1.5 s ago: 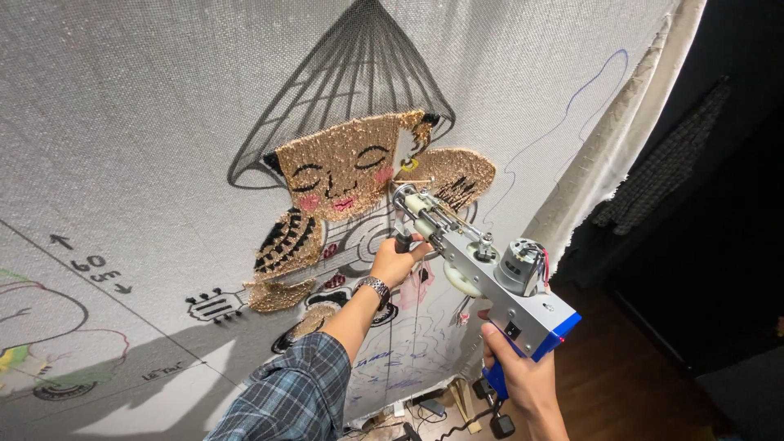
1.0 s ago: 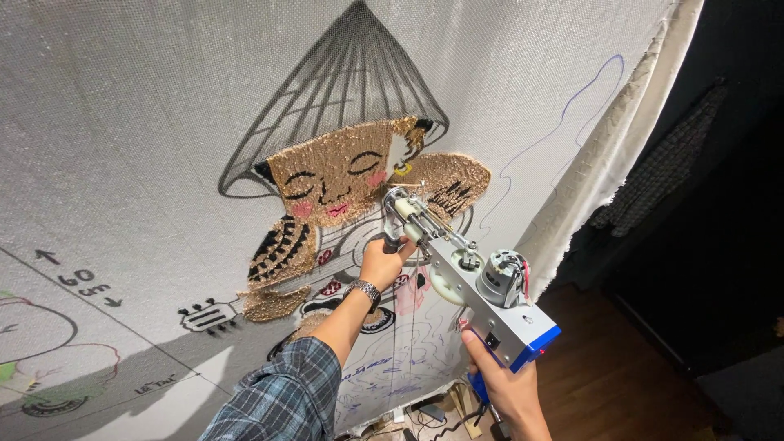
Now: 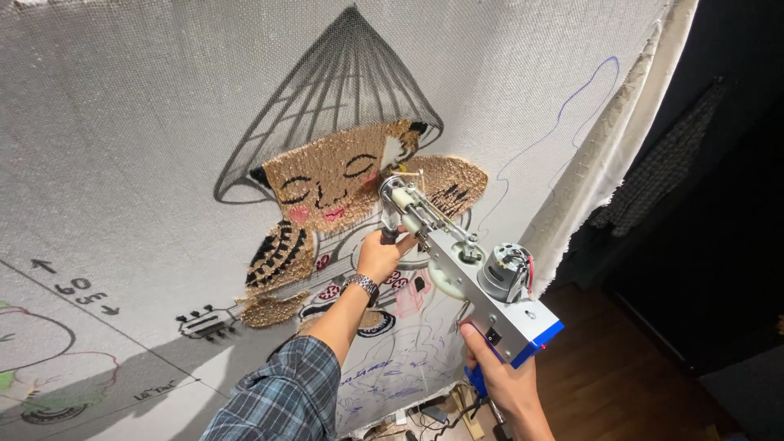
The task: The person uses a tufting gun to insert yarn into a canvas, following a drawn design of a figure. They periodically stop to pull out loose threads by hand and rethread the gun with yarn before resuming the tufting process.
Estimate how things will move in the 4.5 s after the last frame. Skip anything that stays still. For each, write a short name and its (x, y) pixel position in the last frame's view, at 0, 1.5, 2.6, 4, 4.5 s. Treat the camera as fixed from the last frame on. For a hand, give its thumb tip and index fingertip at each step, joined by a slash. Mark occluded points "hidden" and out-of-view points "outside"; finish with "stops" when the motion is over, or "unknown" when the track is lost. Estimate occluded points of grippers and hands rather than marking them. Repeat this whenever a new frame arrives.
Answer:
silver and blue tufting gun: (474, 274) (471, 271) (484, 261) (559, 272) (534, 286)
beige yarn strand: (408, 174) (405, 165) (418, 145) (488, 181) (462, 220)
left hand: (416, 240)/(409, 233) (417, 233)/(413, 228) (425, 215)/(423, 207) (465, 243)/(471, 241) (423, 263)/(432, 266)
right hand: (465, 328)/(467, 331) (464, 332)/(470, 330) (476, 326)/(480, 327) (575, 341)/(553, 323) (631, 389)/(542, 334)

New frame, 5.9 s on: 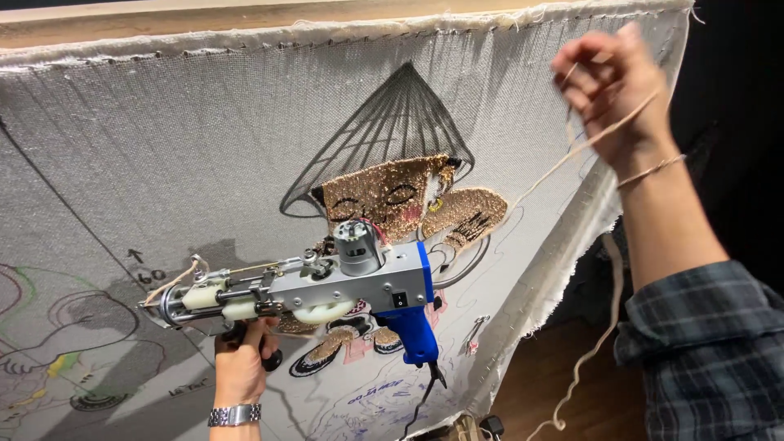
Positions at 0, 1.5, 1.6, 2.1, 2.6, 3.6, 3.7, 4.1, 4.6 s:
silver and blue tufting gun: (316, 289) (384, 306) (404, 300) (511, 297) (568, 316) (535, 299) (526, 296) (500, 289) (498, 290)
beige yarn strand: (576, 152) (318, 273) (338, 267) (454, 249) (485, 222) (460, 210) (456, 206) (444, 198) (449, 198)
left hand: (260, 319)/(266, 319) (317, 317)/(316, 318) (333, 311)/(331, 312) (427, 289)/(429, 297) (482, 287)/(479, 289) (463, 272)/(466, 274) (460, 267)/(462, 267) (452, 259)/(445, 252) (450, 256)/(442, 248)
right hand: (626, 35)/(599, 70) (473, 310)/(447, 301) (514, 332)/(463, 310) (541, 346)/(530, 345) (574, 371)/(570, 363) (540, 351)/(540, 354) (527, 347)/(531, 354) (493, 341)/(497, 344) (491, 340)/(497, 349)

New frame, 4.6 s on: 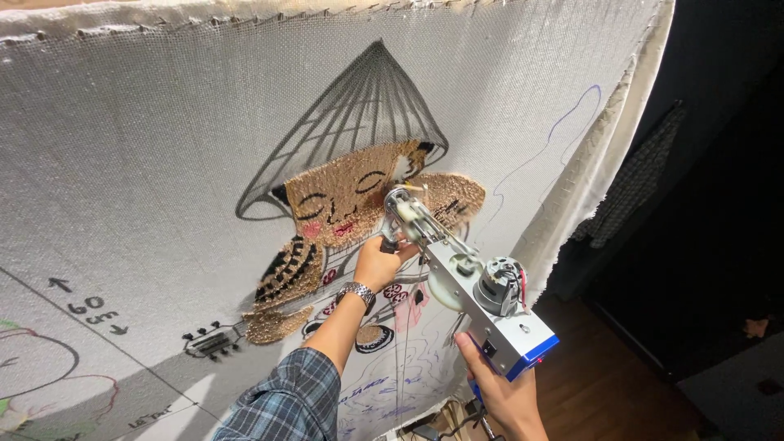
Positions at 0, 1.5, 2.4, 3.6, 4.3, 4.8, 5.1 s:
silver and blue tufting gun: (468, 284) (470, 275) (484, 266) (566, 294) (544, 306) (536, 305) (532, 305)
beige yarn strand: (413, 189) (412, 171) (427, 155) (511, 211) (455, 204) (449, 202) (445, 205)
left hand: (418, 250)/(410, 241) (415, 233)/(407, 233) (422, 219)/(416, 214) (473, 254)/(467, 249) (416, 239)/(405, 231) (389, 212)/(385, 211) (394, 234)/(390, 235)
right hand: (460, 341)/(467, 349) (460, 339)/(466, 339) (474, 330)/(478, 338) (579, 359)/(561, 344) (553, 371)/(554, 373) (547, 366)/(543, 362) (541, 366)/(532, 353)

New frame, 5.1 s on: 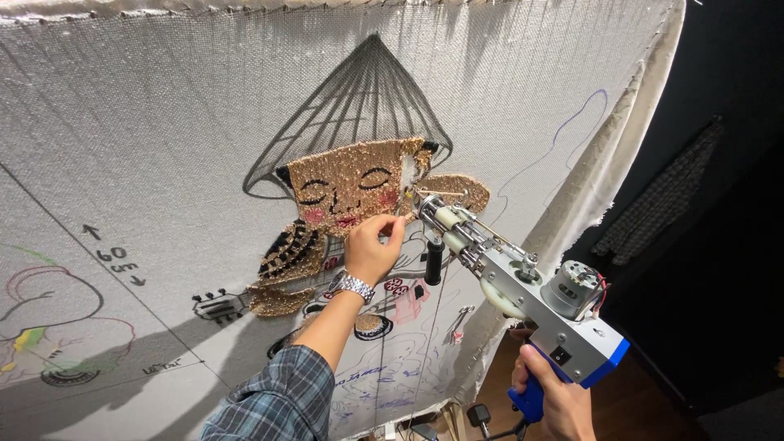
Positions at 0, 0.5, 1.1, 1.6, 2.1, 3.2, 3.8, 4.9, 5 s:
silver and blue tufting gun: (522, 292) (509, 294) (502, 287) (469, 279) (464, 279) (473, 265) (491, 262) (562, 290) (562, 290)
beige yarn strand: (446, 194) (433, 198) (429, 196) (417, 185) (421, 184) (425, 163) (427, 155) (517, 208) (517, 209)
left hand: (397, 217)/(393, 218) (447, 267)/(432, 262) (445, 263)/(433, 254) (428, 248)/(420, 249) (425, 242)/(416, 235) (431, 224)/(426, 218) (435, 224)/(429, 221) (392, 192)/(405, 202) (390, 189)/(402, 198)
right hand: (525, 348)/(519, 338) (510, 347)/(511, 354) (501, 341)/(495, 332) (458, 335)/(466, 335) (451, 331)/(460, 327) (460, 323)/(467, 322) (480, 320)/(481, 313) (564, 354)/(550, 335) (565, 353)/(550, 335)

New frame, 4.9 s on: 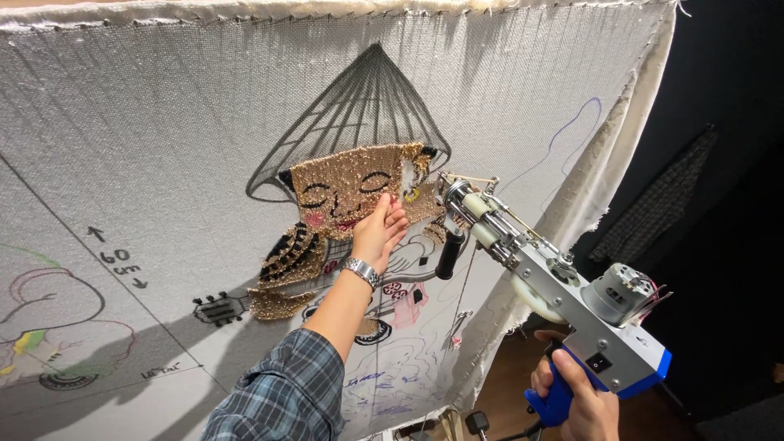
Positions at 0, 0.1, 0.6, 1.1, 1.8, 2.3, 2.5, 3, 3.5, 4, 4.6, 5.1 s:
silver and blue tufting gun: (554, 292) (554, 292) (546, 293) (513, 306) (505, 310) (503, 307) (493, 304) (475, 294) (458, 293) (455, 289) (461, 281) (463, 279)
beige yarn strand: (510, 213) (510, 214) (502, 221) (441, 214) (432, 223) (429, 221) (424, 218) (416, 206) (413, 204) (412, 203) (417, 190) (418, 186)
left hand: (390, 197)/(402, 207) (387, 194)/(399, 204) (413, 228)/(412, 234) (450, 280)/(440, 275) (443, 285)/(437, 289) (444, 286)/(438, 290) (440, 280)/(434, 284) (425, 268)/(421, 260) (410, 252)/(401, 256) (404, 247)/(398, 250) (408, 236)/(403, 241) (409, 231)/(399, 246)
right hand: (556, 353)/(543, 337) (557, 353)/(543, 337) (549, 350)/(537, 338) (522, 362)/(514, 349) (509, 361)/(504, 352) (509, 359)/(502, 351) (500, 353)/(495, 347) (470, 345)/(475, 338) (452, 348)/(471, 323) (448, 348)/(456, 340) (449, 337)/(458, 321) (450, 336)/(457, 328)

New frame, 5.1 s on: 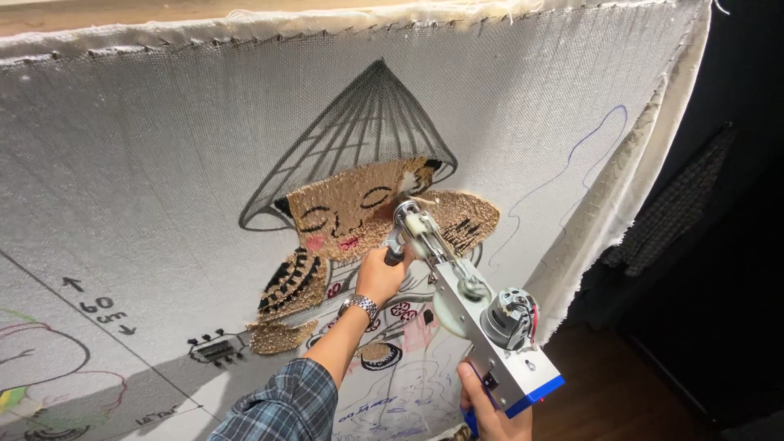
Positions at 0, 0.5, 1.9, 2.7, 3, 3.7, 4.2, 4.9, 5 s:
silver and blue tufting gun: (474, 304) (478, 295) (488, 279) (535, 292) (567, 311) (521, 335) (514, 332) (492, 323) (486, 321)
beige yarn strand: (423, 201) (425, 192) (427, 169) (449, 175) (471, 181) (443, 235) (436, 236) (426, 227) (424, 225)
left hand: (414, 249)/(403, 264) (416, 244)/(405, 254) (422, 223)/(408, 239) (447, 256)/(451, 244) (471, 270)/(471, 270) (453, 299)/(454, 298) (446, 297)/(447, 295) (434, 287)/(434, 286) (431, 285)/(431, 284)
right hand: (461, 370)/(469, 360) (464, 363)/(469, 354) (472, 348)/(473, 351) (535, 368)/(526, 352) (572, 391)/(554, 365) (533, 404)/(532, 411) (525, 398)/(521, 399) (490, 388)/(490, 379) (482, 388)/(488, 388)

